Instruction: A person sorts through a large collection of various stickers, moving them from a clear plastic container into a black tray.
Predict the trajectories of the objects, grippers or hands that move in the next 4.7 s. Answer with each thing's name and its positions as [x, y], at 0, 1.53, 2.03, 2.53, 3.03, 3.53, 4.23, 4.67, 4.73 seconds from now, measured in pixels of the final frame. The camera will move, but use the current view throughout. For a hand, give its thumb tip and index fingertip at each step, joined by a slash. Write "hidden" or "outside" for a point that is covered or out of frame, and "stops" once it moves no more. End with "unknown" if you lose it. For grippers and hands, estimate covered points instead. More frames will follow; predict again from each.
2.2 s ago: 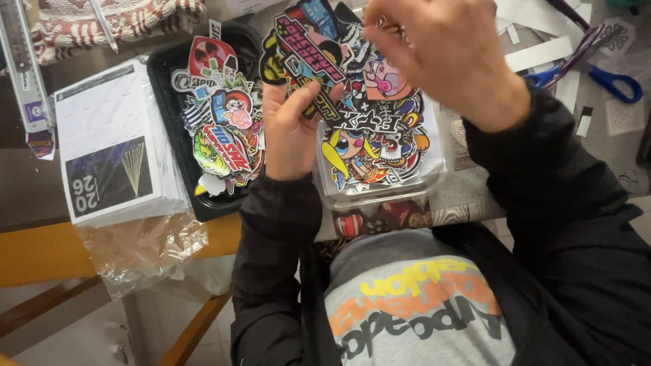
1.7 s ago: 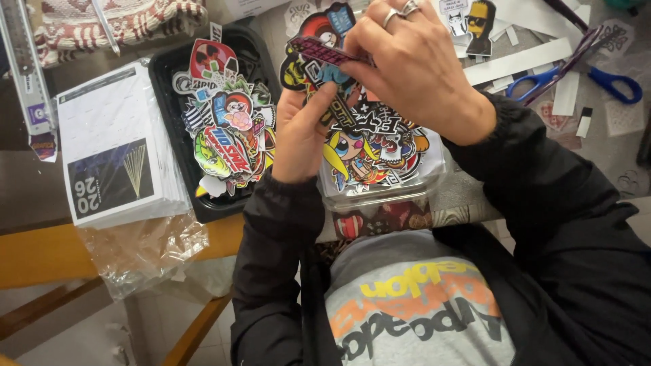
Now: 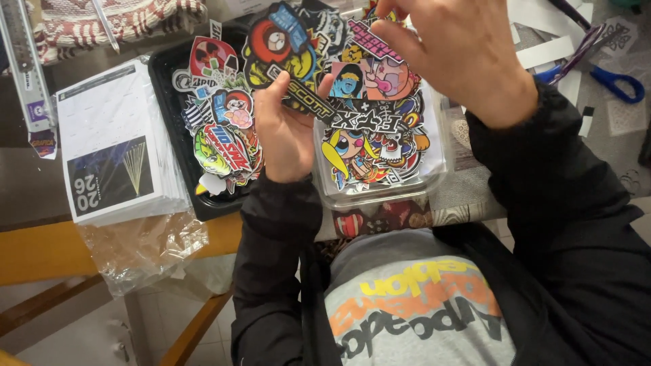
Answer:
black and yellow Scott sticker: [303, 94] [365, 164] stops
orange and blue Kenny sticker: [278, 39] [337, 55] [387, 134] [387, 134] [387, 134] [387, 134] hidden hidden hidden
yellow and blue sun sticker: hidden [352, 86] [322, 66] [337, 76] [349, 56] [351, 120] [386, 135] stops
Argentina text sticker: hidden hidden hidden hidden hidden [311, 70] [315, 70] [338, 126] [338, 126]
white cartoon gloves and dice sticker: hidden hidden hidden [314, 53] [304, 57] [284, 52] [286, 51] [309, 71] [313, 72]
Gas Monkey sticker: hidden hidden hidden hidden hidden [312, 34] [318, 33] [331, 43] [333, 44]
yellow and purple Skeletor sticker: [258, 67] [305, 64] [277, 56] [291, 59] [278, 58] [257, 59] [259, 58] [273, 58] [277, 58]
left hand: [281, 77]/[289, 87] [338, 87]/[337, 63] [314, 81]/[306, 64] [308, 78]/[308, 76] [292, 74]/[293, 81] [273, 72]/[274, 89] [277, 73]/[280, 84] [292, 78]/[286, 93] [296, 78]/[294, 84]

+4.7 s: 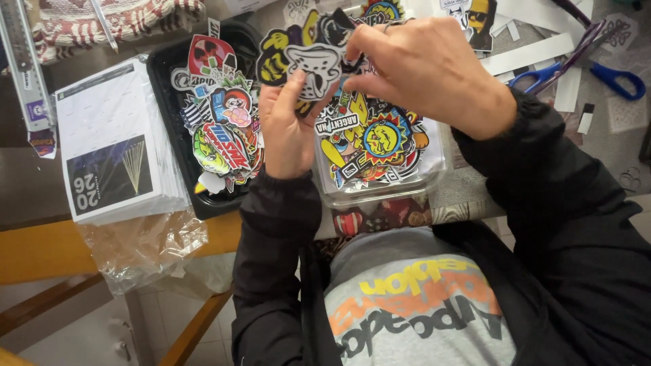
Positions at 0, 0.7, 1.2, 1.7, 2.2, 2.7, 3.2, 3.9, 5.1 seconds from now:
white cartoon gloves and dice sticker: [313, 69] [329, 88] [347, 94] [365, 160] stops
Gas Monkey sticker: [334, 41] [332, 44] [319, 57] [315, 60] [335, 71] [340, 76] [376, 101] [396, 131] [403, 131]
yellow and purple Skeletor sticker: [278, 55] [293, 54] [275, 54] [274, 54] [297, 55] [300, 62] [299, 66] [304, 62] [306, 67]
left hand: [297, 75]/[294, 81] [307, 73]/[308, 61] [294, 72]/[291, 70] [289, 72]/[287, 76] [314, 78]/[310, 59] [308, 76]/[311, 64] [305, 74]/[308, 56] stops
right hand: [349, 82]/[364, 50] [341, 80]/[363, 68] [364, 88]/[386, 88] [369, 154]/[384, 129] [354, 64]/[396, 53] unknown

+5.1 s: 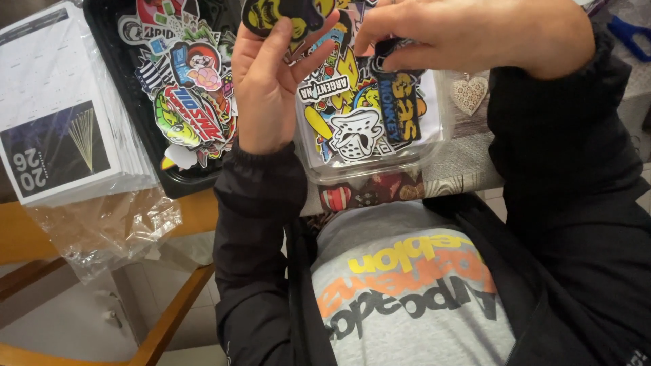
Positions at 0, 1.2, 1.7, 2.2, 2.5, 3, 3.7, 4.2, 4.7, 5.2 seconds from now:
yellow and purple Skeletor sticker: [282, 14] hidden hidden [365, 31] [357, 116] stops
yellow number 46 sticker: hidden [337, 43] [351, 90] [339, 133] stops
bunch of stickers with orange Kenny on top: [196, 64] [196, 64] [196, 64] [196, 64] [196, 64] [196, 64] [206, 73] [222, 88] [179, 58] [145, 40]
left hand: [285, 25]/outside [330, 47]/[334, 15] [331, 68]/[345, 77] [342, 77]/[333, 83] [190, 48]/[213, 49] [190, 69]/[147, 51] [213, 87]/[182, 66] [226, 107]/[195, 68] [186, 77]/[166, 41] [136, 10]/outside

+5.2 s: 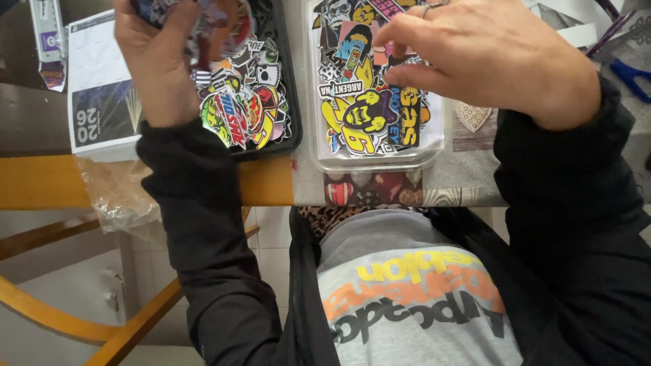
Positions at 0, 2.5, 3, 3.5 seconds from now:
bunch of stickers with orange Kenny on top: [203, 22] outside stops
left hand: [202, 0]/outside [294, 3]/outside [287, 4]/outside [289, 5]/outside

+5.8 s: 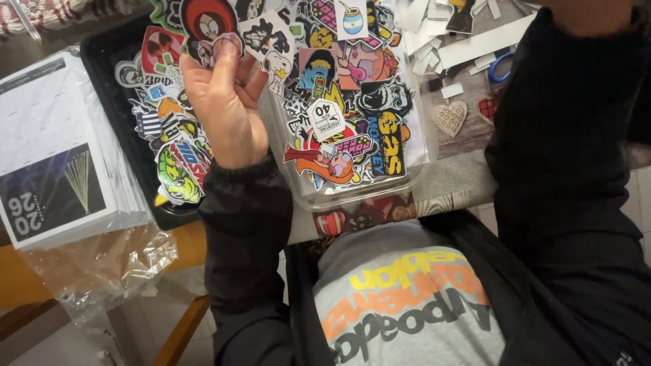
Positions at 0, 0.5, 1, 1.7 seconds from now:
bunch of stickers with orange Kenny on top: [211, 24] [212, 25] [209, 29] [219, 38]
left hand: [226, 47]/[192, 43] [227, 50]/[190, 45] [226, 50]/[212, 48] [231, 51]/[199, 42]

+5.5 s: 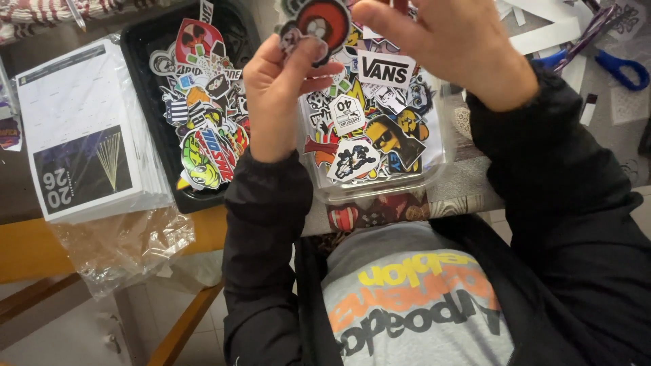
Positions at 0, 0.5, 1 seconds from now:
bunch of stickers with orange Kenny on top: [318, 25] [336, 33] [296, 21]
green and black Fox sticker: hidden [350, 4] [367, 57]
left hand: [316, 46]/[320, 38] [332, 55]/[338, 49] [290, 36]/[290, 26]

